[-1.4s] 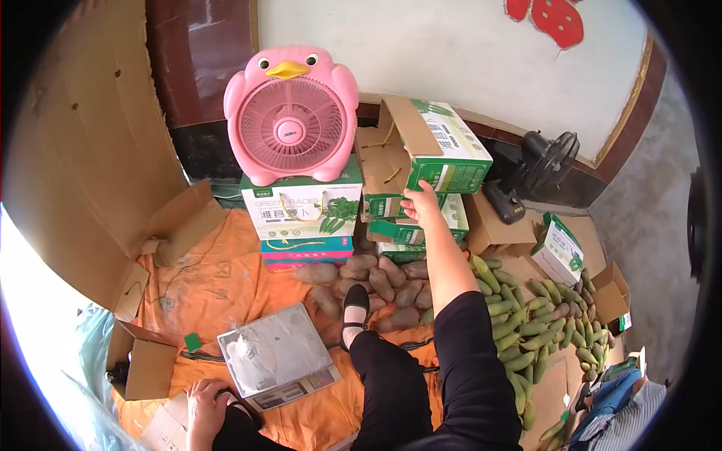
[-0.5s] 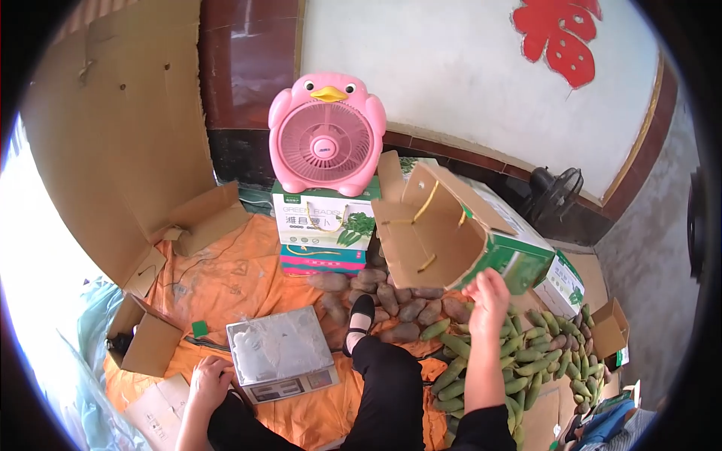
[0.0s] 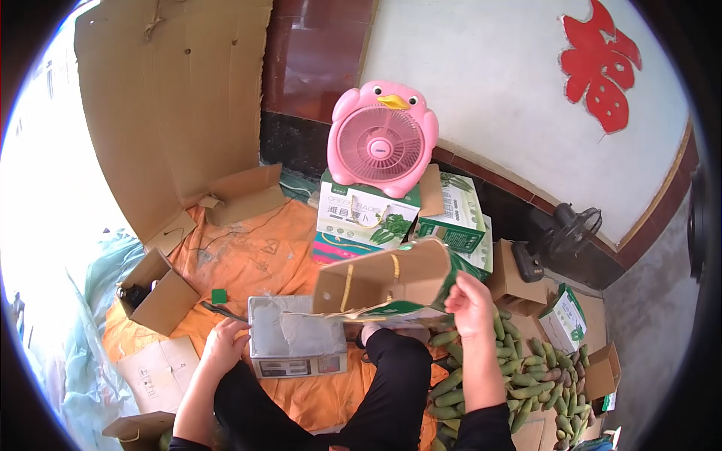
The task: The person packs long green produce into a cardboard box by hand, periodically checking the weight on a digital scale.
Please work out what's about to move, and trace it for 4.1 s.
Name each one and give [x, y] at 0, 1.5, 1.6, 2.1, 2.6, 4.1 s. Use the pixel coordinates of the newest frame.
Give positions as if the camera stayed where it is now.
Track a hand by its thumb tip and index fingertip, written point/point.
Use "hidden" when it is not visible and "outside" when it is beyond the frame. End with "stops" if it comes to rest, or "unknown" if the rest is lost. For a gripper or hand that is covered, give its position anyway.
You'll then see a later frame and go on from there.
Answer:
green and white cardboard box with yellow handles: [389, 282] [254, 279] [268, 292] [296, 317] [294, 311] [294, 311]
left hand: [248, 338]/[248, 329] [263, 324]/[267, 313] [270, 336]/[275, 327] [284, 349]/[292, 344] [267, 347]/[272, 325] [285, 349]/[288, 344]
right hand: [463, 276]/[455, 274] [425, 336]/[423, 332] [434, 335]/[431, 332] [452, 377]/[452, 375] [444, 448]/[445, 446] outside

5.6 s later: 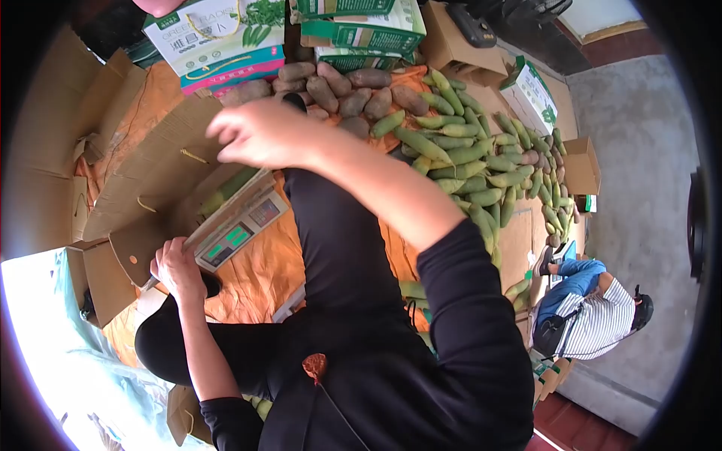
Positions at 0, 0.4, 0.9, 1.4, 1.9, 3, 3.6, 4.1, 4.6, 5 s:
curved green radish: hidden [457, 218] [454, 214] [436, 243] [418, 220] [202, 190] [216, 177] stops
green radish with pale root end: [413, 290] [413, 290] [413, 290] [413, 290] [413, 290] [413, 290] [413, 290] [403, 286] [400, 256] [396, 226]
right hand: [223, 158]/[217, 134] [428, 199]/[430, 195] [461, 249]/[471, 233] [443, 266]/[453, 253] [427, 250]/[429, 239] [209, 180]/[193, 154] [398, 203]/[398, 196] [416, 294]/[415, 279] [410, 291]/[408, 284] [410, 291]/[406, 277]

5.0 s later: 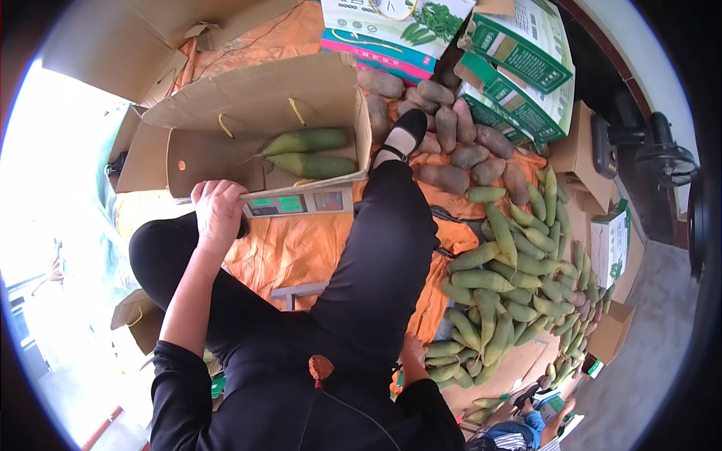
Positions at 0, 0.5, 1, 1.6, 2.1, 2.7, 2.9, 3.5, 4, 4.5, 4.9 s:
green radish with pale root end: [435, 294] [460, 252] [274, 101] [258, 135] [267, 177] stops
green radish with long thin root: hidden hidden hidden hidden hidden [488, 315] [488, 315] [487, 301] [471, 301] [486, 221] [252, 117]
right hand: [404, 350]/[409, 335] [450, 265]/[470, 246] [265, 131]/[295, 74] [246, 134]/[258, 140] [321, 98]/[321, 91] [455, 297]/[458, 292] [467, 292]/[472, 284] [479, 313]/[497, 299] [467, 314]/[478, 307] [473, 243]/[499, 223] [234, 144]/[222, 100]

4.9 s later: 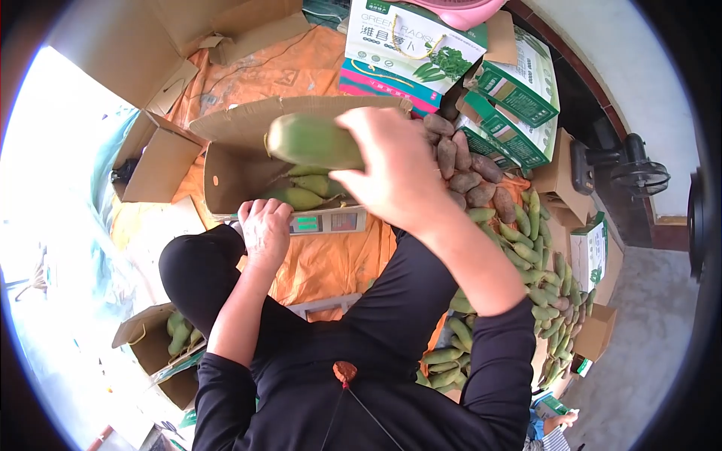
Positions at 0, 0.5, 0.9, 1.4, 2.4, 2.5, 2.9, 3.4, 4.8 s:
green radish with long thin root: [316, 142] [272, 152] [295, 165] stops
slender green radish: [499, 250] [499, 250] [499, 250] [495, 248] [482, 246] [471, 251] [461, 231] [372, 152] [283, 182]
right hand: [339, 168]/[343, 130] [254, 186]/[257, 161] [468, 167]/[469, 156] [498, 274]/[509, 271] [473, 260]/[477, 261] [467, 264]/[469, 264] [465, 263]/[463, 255] [416, 186]/[407, 164] [427, 321]/[431, 320]

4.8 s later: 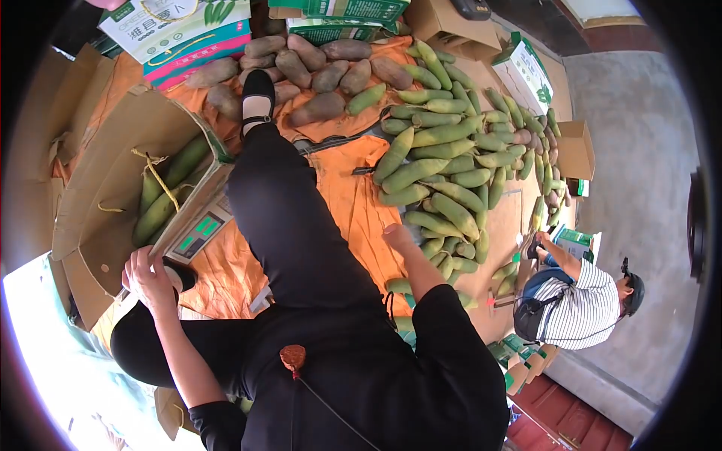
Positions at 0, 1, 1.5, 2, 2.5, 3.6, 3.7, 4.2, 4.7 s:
thick green radish: [455, 214] [452, 197] [436, 214] [395, 132] [174, 94] [192, 184] stops
right hand: [379, 235]/[383, 231] [446, 219]/[448, 197] [435, 219]/[437, 203] [387, 145]/[401, 115] [124, 125]/[131, 62] [255, 97]/[256, 87] [321, 112]/[321, 102] [387, 208]/[390, 204] [393, 170]/[407, 177]

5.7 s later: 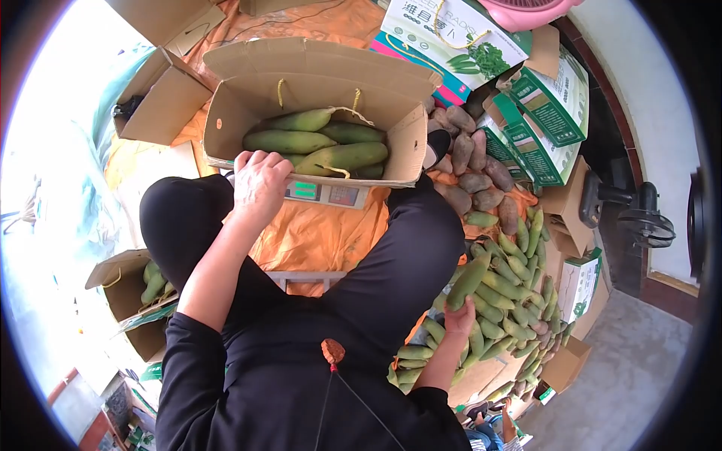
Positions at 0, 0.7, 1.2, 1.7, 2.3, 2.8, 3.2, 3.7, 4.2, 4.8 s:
long tapered green radish: [468, 282] [423, 150] [340, 128] stops
plump green radish: [460, 272] [460, 272] [460, 272] [460, 272] [461, 270] [472, 256] [485, 236] [513, 186] [277, 127] [263, 161]
left hand: [285, 180]/[287, 173] [285, 182]/[289, 168] [284, 177]/[284, 159] [286, 167]/[285, 158] [272, 153]/[281, 152] [281, 152]/[286, 152] [275, 151]/[280, 149] [256, 151]/[262, 149] [226, 153]/[233, 151] [230, 155]/[236, 153]
right hand: [470, 297]/[466, 289] [475, 186]/[439, 155] [480, 149]/[473, 138] [445, 284]/[444, 283] [462, 278]/[464, 266] [461, 277]/[458, 265] [449, 270]/[463, 259] [503, 207]/[525, 182] [309, 149]/[313, 115] [390, 127]/[400, 107]

